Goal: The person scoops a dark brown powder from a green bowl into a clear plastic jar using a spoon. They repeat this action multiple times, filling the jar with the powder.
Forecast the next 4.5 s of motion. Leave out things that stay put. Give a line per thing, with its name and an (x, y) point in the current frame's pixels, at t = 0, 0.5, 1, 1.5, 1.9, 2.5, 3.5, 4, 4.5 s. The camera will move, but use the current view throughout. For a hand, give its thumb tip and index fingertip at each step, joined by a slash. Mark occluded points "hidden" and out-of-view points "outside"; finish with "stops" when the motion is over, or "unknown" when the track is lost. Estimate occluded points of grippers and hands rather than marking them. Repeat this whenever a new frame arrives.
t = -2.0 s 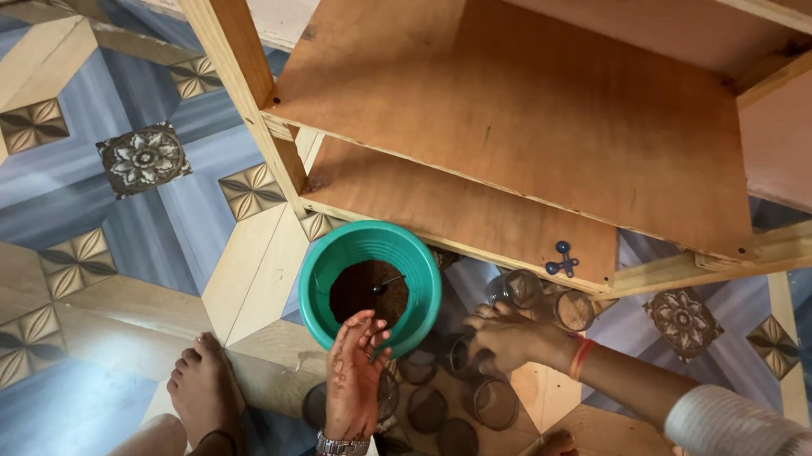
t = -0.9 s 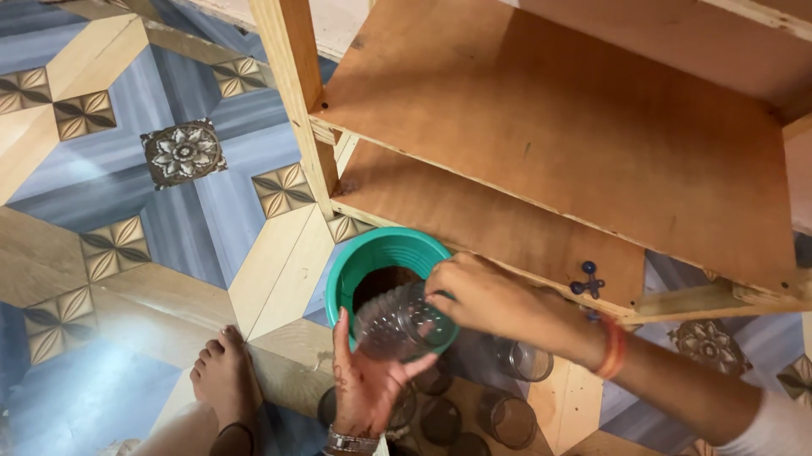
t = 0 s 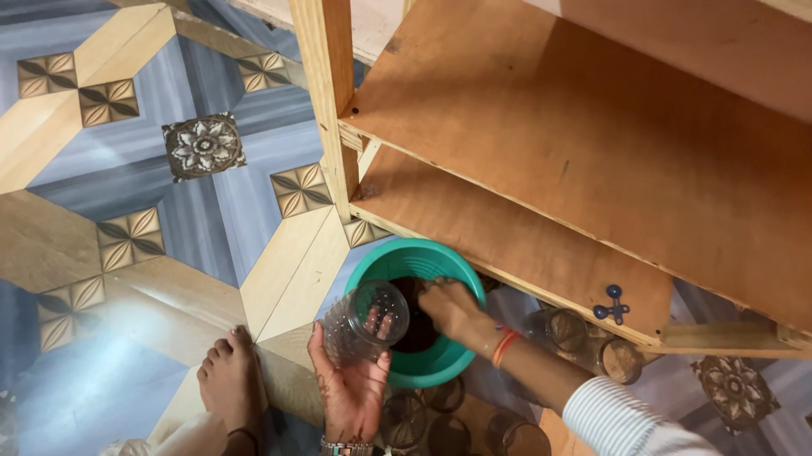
clear dimpled plastic jar: (364, 322) (360, 325) (350, 323) (355, 320) (362, 319) (345, 328) (352, 328) stops
small dark spoon: hidden hidden hidden (428, 315) (442, 284) (416, 309) (403, 344) (431, 284) (428, 305)
left hand: (317, 326)/(345, 306) (313, 330)/(343, 308) (305, 331)/(344, 307) (305, 330)/(334, 305) (311, 328)/(334, 305) (302, 335)/(336, 312) stops
right hand: (442, 316)/(431, 306) (437, 315)/(428, 315) (433, 311)/(433, 312) (427, 316)/(427, 313) (451, 298)/(445, 287) (423, 314)/(420, 305) (406, 348)/(403, 344) (442, 303)/(436, 287) (422, 312)/(416, 298)

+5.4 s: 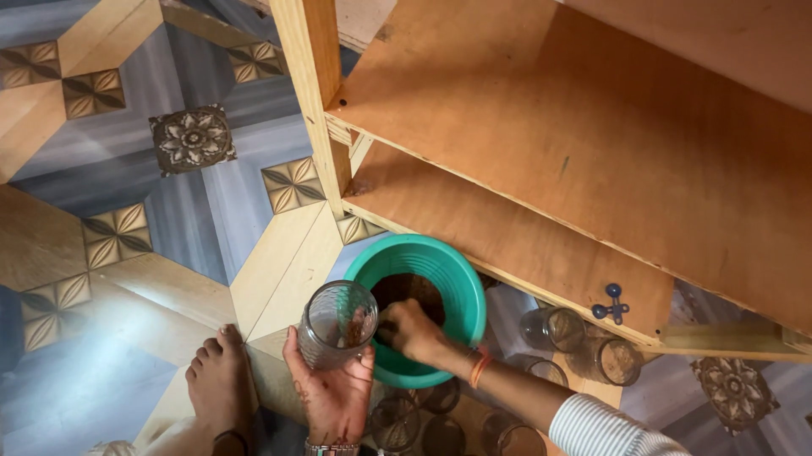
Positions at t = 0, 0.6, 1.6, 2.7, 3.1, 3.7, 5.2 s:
small dark spoon: (382, 332) (392, 324) (403, 319) (415, 332) (411, 294) (414, 321) (400, 297)
right hand: (382, 334)/(374, 324) (395, 326)/(392, 325) (409, 323)/(407, 313) (425, 334)/(423, 332) (434, 307)/(422, 293) (412, 329)/(407, 320) (419, 307)/(413, 292)

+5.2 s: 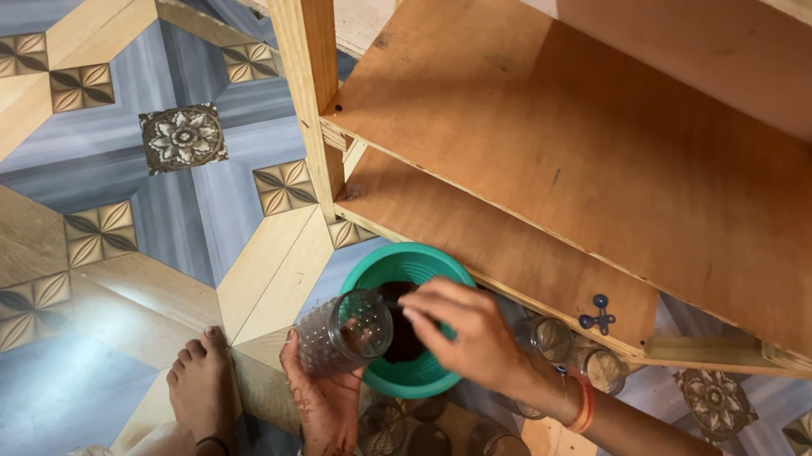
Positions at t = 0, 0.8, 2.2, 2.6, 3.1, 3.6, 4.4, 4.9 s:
clear dimpled plastic jar: (344, 332) (336, 332) (316, 338) (321, 338) (326, 335) (333, 332) (368, 366) (373, 362)
small dark spoon: (396, 305) (385, 343) (423, 302) (411, 325) (420, 318) (428, 310) (413, 340) (413, 340)
left hand: (290, 334)/(324, 311) (285, 334)/(319, 314) (278, 339)/(334, 315) (269, 341)/(314, 317) (267, 344)/(302, 318) (277, 335)/(314, 315) (322, 344)/(381, 335) (326, 342)/(383, 334)
right hand: (414, 315)/(409, 300) (389, 343)/(379, 337) (427, 309)/(426, 296) (418, 325)/(414, 316) (427, 289)/(429, 291) (427, 309)/(432, 302) (426, 365)/(445, 329) (430, 359)/(446, 327)

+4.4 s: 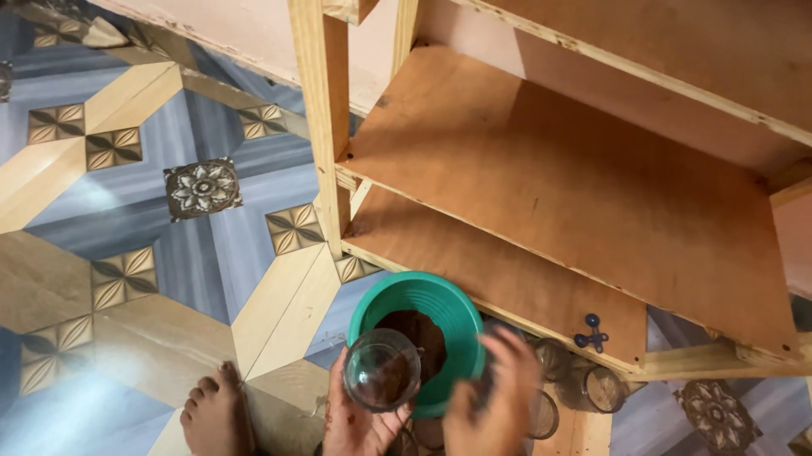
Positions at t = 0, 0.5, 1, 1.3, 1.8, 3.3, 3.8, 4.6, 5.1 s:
clear dimpled plastic jar: (382, 370) (386, 367) (394, 369) (396, 374) (376, 371) (329, 351) (336, 351) (351, 348) (346, 348)
small dark spoon: (420, 351) (420, 351) (420, 351) (420, 351) (420, 351) (411, 330) (394, 364) (432, 322) (394, 357)
left hand: (341, 350)/(393, 342) (345, 348)/(394, 342) (351, 348)/(397, 343) (351, 348)/(399, 344) (342, 348)/(395, 340) (294, 353)/(337, 331) (290, 348)/(327, 335) (301, 345)/(322, 336) (301, 346)/(328, 339)
right hand: (433, 361)/(448, 328) (437, 358)/(449, 329) (427, 358)/(436, 332) (436, 359)/(445, 333) (481, 370)/(495, 348) (409, 324)/(410, 322) (392, 356)/(390, 355) (442, 341)/(443, 329) (389, 358)/(389, 349)

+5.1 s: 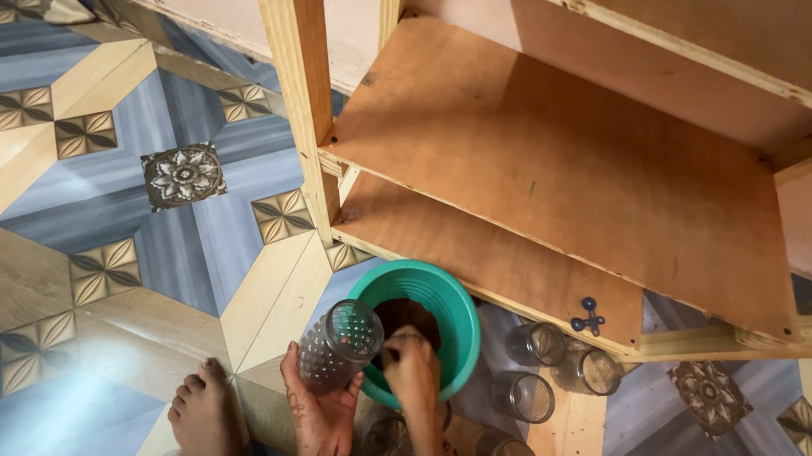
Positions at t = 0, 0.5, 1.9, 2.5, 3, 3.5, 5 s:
clear dimpled plastic jar: (339, 346) (341, 345) (345, 345) (352, 345) (356, 347) (365, 348) (342, 338)
small dark spoon: (390, 351) (389, 373) (393, 364) (394, 366) (396, 370) (412, 371) (387, 364)
left hand: (291, 346)/(319, 337) (292, 345)/(322, 334) (295, 347)/(317, 333) (301, 349)/(318, 331) (304, 347)/(321, 333) (313, 346)/(336, 331) (290, 345)/(309, 325)
right hand: (385, 352)/(384, 343) (396, 378)/(397, 373) (410, 357)/(407, 360) (412, 354)/(407, 360) (413, 362)/(410, 366) (419, 361)/(411, 368) (393, 367)/(393, 363)

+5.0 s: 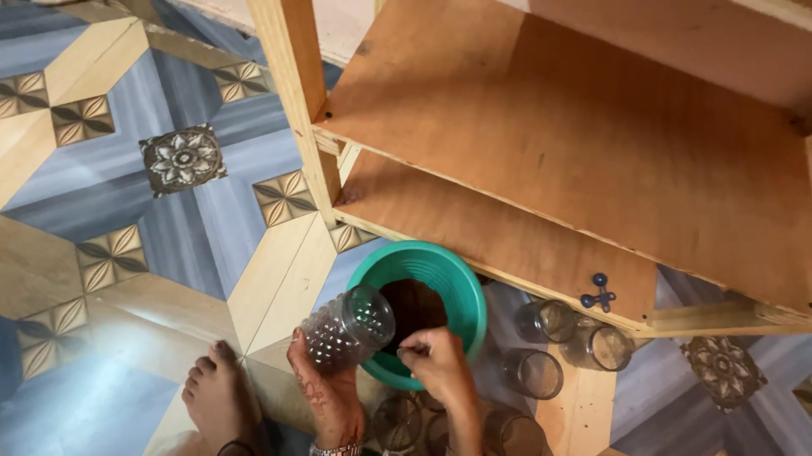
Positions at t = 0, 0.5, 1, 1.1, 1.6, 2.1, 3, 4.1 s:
small dark spoon: (396, 351) (421, 312) (412, 313) (410, 327) (402, 359) (418, 353) (403, 308) (430, 294)
left hand: (294, 337)/(313, 315) (294, 344)/(309, 323) (293, 341)/(302, 327) (291, 340)/(303, 326) (297, 340)/(304, 323) (301, 340)/(308, 321) (298, 342)/(314, 330) (303, 340)/(341, 328)
right hand: (402, 354)/(402, 350) (439, 330)/(436, 323) (413, 320)/(415, 312) (408, 327)/(410, 320) (413, 360)/(407, 357) (447, 360)/(438, 350) (405, 314)/(403, 308) (443, 292)/(442, 283)

